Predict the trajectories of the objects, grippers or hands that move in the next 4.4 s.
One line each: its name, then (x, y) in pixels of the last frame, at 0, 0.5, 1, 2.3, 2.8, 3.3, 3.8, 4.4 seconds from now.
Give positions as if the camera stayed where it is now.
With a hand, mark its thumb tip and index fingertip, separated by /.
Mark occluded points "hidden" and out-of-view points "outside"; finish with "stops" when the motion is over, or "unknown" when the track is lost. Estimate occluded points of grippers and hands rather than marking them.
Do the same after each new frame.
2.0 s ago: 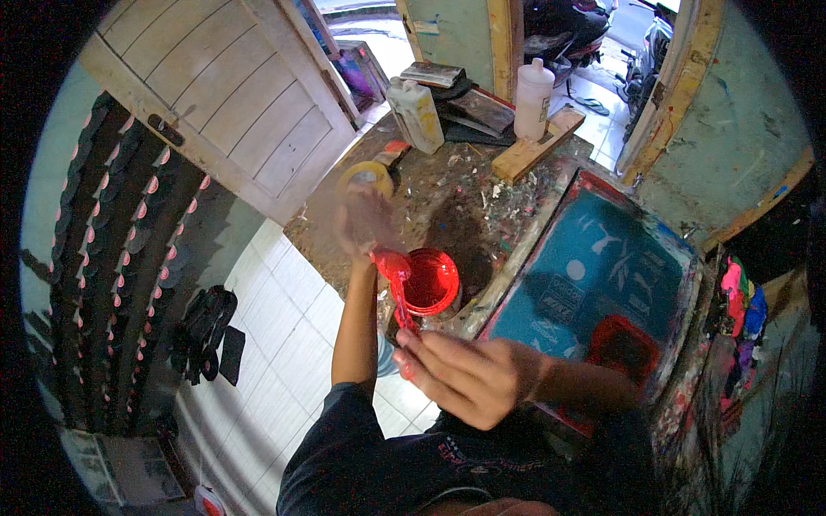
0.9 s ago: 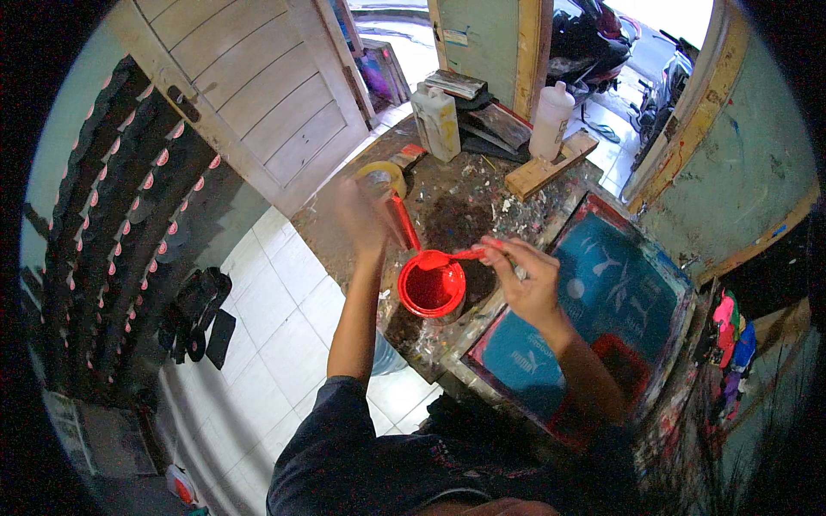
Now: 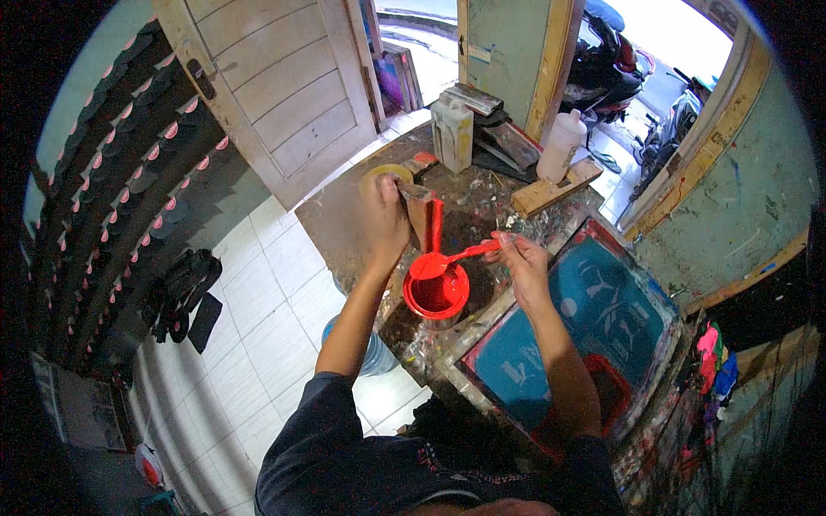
red ink-covered spoon: (457, 257) (455, 232) (459, 259) (440, 282) (432, 276) (436, 245) (485, 148) hidden
wooden squeegee with orange blade: (423, 218) (426, 216) (419, 221) (383, 243) (378, 262) (340, 285) (379, 304) (427, 303)
red ink tub: (436, 290) (436, 290) (436, 290) (436, 290) (436, 290) (441, 254) (484, 164) (489, 179)
left hand: (388, 180)/(395, 181) (394, 183)/(400, 182) (386, 179)/(397, 184) (335, 209)/(348, 210) (321, 228)/(352, 227) (301, 273)/(324, 270) (344, 293)/(365, 287) (416, 295)/(434, 299)
right hand: (504, 236)/(492, 235) (508, 200)/(494, 202) (504, 231)/(490, 232) (443, 272)/(437, 245) (466, 305)/(485, 235) (442, 287)/(485, 216) (467, 179)/(524, 150) (641, 455)/(660, 453)

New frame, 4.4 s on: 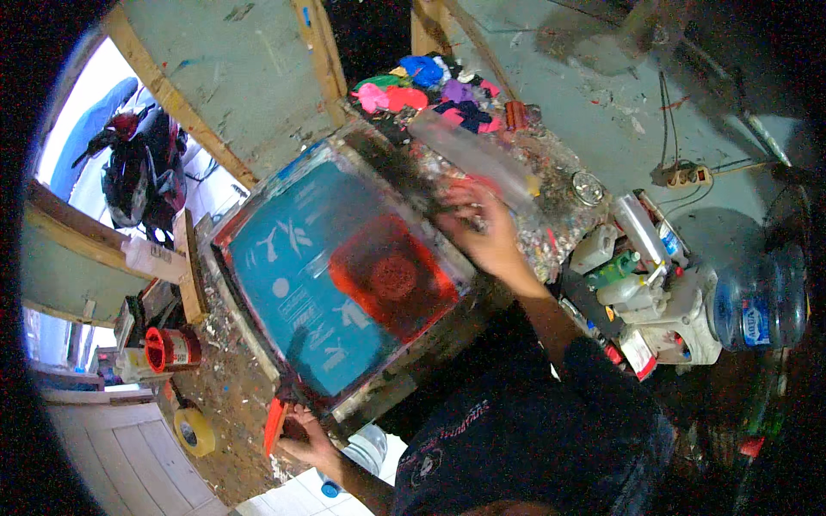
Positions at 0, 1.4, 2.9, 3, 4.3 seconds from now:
wooden squeegee with orange blade: (279, 421) (351, 318) (356, 311) (357, 310) (382, 300)
small navy rag: hidden (514, 116) (536, 128) (537, 127) (567, 170)
left hand: (271, 429)/(275, 414) (344, 328)/(336, 320) (349, 324)/(337, 321) (349, 324)/(338, 321) (377, 313)/(363, 301)
right hand: (446, 217)/(452, 187) (545, 65)/(541, 61) (545, 108)/(549, 115) (549, 104)/(551, 111) (579, 164)/(572, 148)

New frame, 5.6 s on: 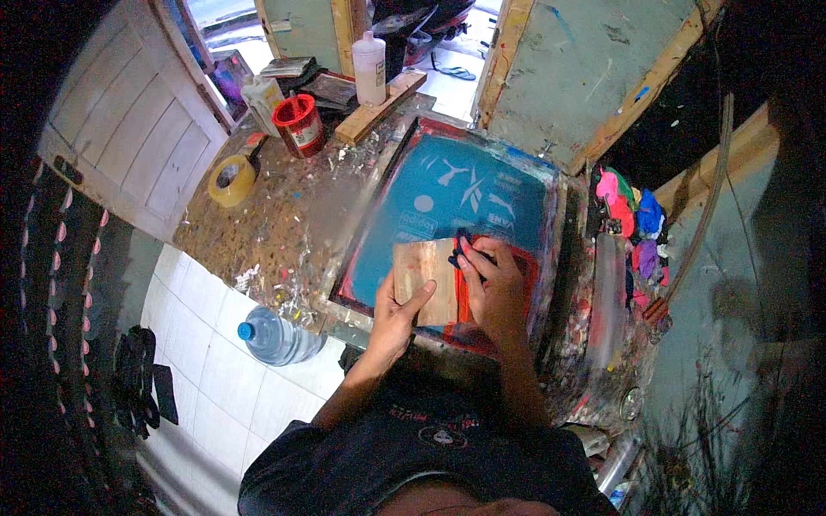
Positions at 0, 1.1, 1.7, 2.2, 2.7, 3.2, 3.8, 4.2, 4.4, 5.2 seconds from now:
wooden squeegee with orange blade: (431, 281) (386, 259) (433, 280) (429, 276) (426, 276) (429, 282) (433, 289) (437, 292) (426, 295) (402, 285)
small navy rag: (463, 249) (470, 296) (487, 278) (475, 276) (475, 278) (469, 282) (480, 285) (515, 270) (464, 257) (455, 265)
left hand: (431, 284)/(423, 261) (377, 264)/(372, 251) (415, 280)/(448, 269) (411, 279)/(435, 264) (407, 277)/(430, 257) (405, 282)/(429, 267) (411, 290)/(437, 275) (424, 293)/(427, 274) (422, 295)/(416, 277) (403, 291)/(391, 268)
right hand: (463, 262)/(466, 248) (485, 291)/(479, 278) (508, 275)/(509, 256) (503, 278)/(498, 270) (486, 299)/(484, 279) (475, 296)/(480, 271) (491, 294)/(484, 277) (507, 277)/(516, 260) (465, 261)/(476, 248) (455, 281)/(458, 260)

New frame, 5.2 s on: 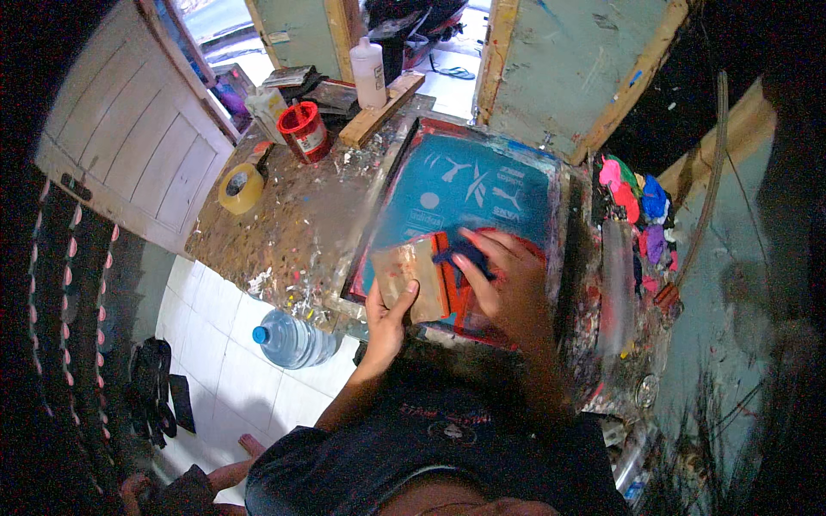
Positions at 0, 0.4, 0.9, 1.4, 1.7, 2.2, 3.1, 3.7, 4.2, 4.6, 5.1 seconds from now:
wooden squeegee with orange blade: (413, 277) (389, 264) (394, 277) (375, 261) (365, 271) (353, 294) (336, 308) (265, 366) (265, 430) (285, 423) (274, 345)
small navy rag: (463, 254) (432, 292) (421, 239) (356, 270) (366, 323) (342, 254) (317, 271) (299, 372) (335, 357) (322, 302) hidden
left hand: (414, 282)/(401, 261) (382, 273)/(372, 256) (372, 260)/(397, 285) (360, 267)/(391, 278) (353, 265)/(386, 272) (357, 278)/(380, 266) (341, 269)/(363, 270) (260, 338)/(288, 327) (258, 431)/(266, 421) (275, 424)/(285, 415) (264, 342)/(275, 333)
right hand: (464, 270)/(466, 248) (446, 310)/(442, 292) (428, 247)/(436, 222) (368, 290)/(368, 272) (378, 338)/(377, 324) (356, 277)/(346, 248) (333, 291)/(326, 272) (307, 387)/(308, 380) (331, 351)/(337, 339) (319, 308)/(326, 302) (382, 351)/(384, 345)

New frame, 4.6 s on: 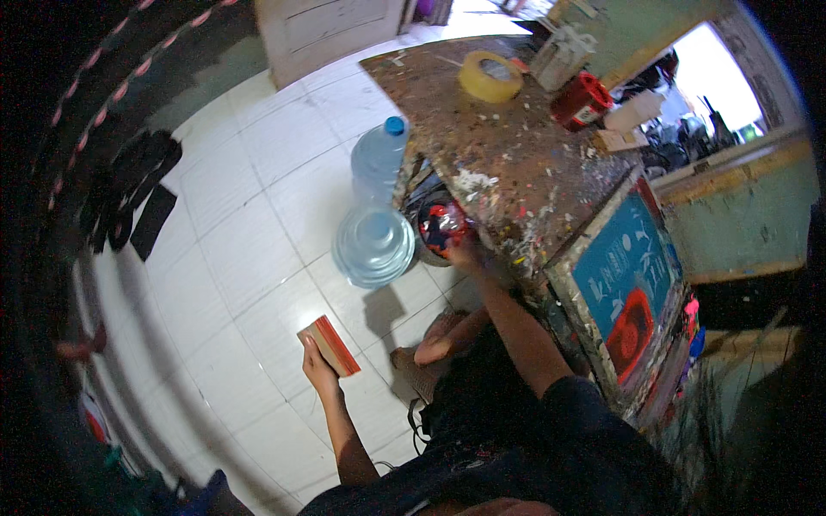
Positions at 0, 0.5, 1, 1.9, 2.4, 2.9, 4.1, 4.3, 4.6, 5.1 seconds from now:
wooden squeegee with orange blade: (329, 347) (477, 269) (594, 255) (596, 257) (586, 252) stops
red ink-stained masking tape: (630, 335) (630, 335) (630, 335) (672, 393) (696, 437) (749, 322) (457, 240) (459, 249) hidden hidden
left hand: (305, 339)/(316, 332) (435, 250)/(434, 244) (563, 224)/(538, 223) (568, 219)/(541, 216) (569, 223)/(543, 211) (526, 172)/(512, 158) (443, 234)/(443, 232) (456, 221)/(452, 219) (454, 232)/(448, 226) (446, 267)/(438, 255)
right hand: (438, 242)/(443, 240) (570, 340)/(564, 333) (618, 266)/(621, 273) (666, 425)/(673, 423) (731, 460)/(732, 460) (753, 333)/(752, 313) (529, 354)/(530, 324) (570, 382)/(571, 352) (593, 380)/(597, 356) (673, 408)/(670, 409)

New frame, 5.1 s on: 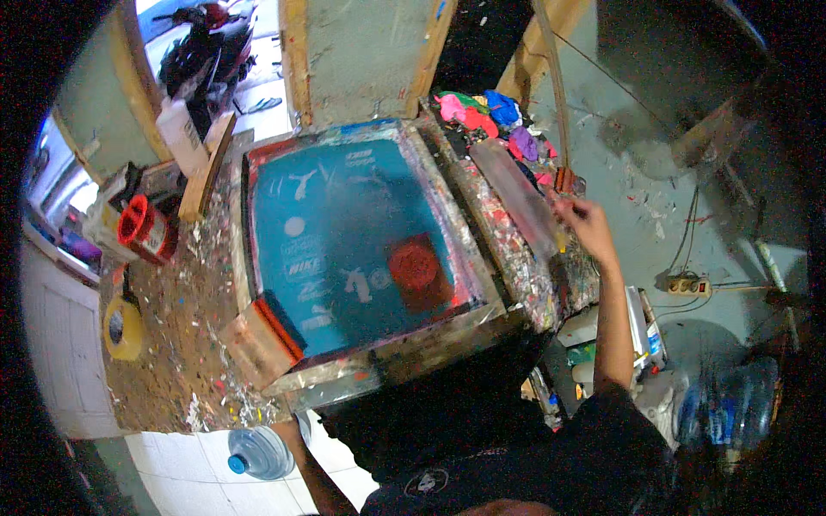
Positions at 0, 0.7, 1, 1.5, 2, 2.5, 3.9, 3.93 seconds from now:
long navy fabric scrap: (532, 173) (545, 183) (564, 177) (598, 181) (667, 170) (707, 192) (453, 259) (452, 257)
left hand: (290, 402)/(280, 402) (297, 453)/(293, 447) (384, 393)/(373, 375) (577, 219)/(575, 194) (604, 190)/(595, 188) (623, 254)/(616, 252) (195, 139)/(164, 146) (194, 134)/(161, 141)
right hand: (557, 214)/(557, 212) (560, 166)/(561, 163) (588, 158)/(587, 154) (628, 144)/(626, 143) (709, 138)/(704, 133) (754, 156)/(751, 149) (461, 257)/(451, 251) (463, 258)/(455, 250)

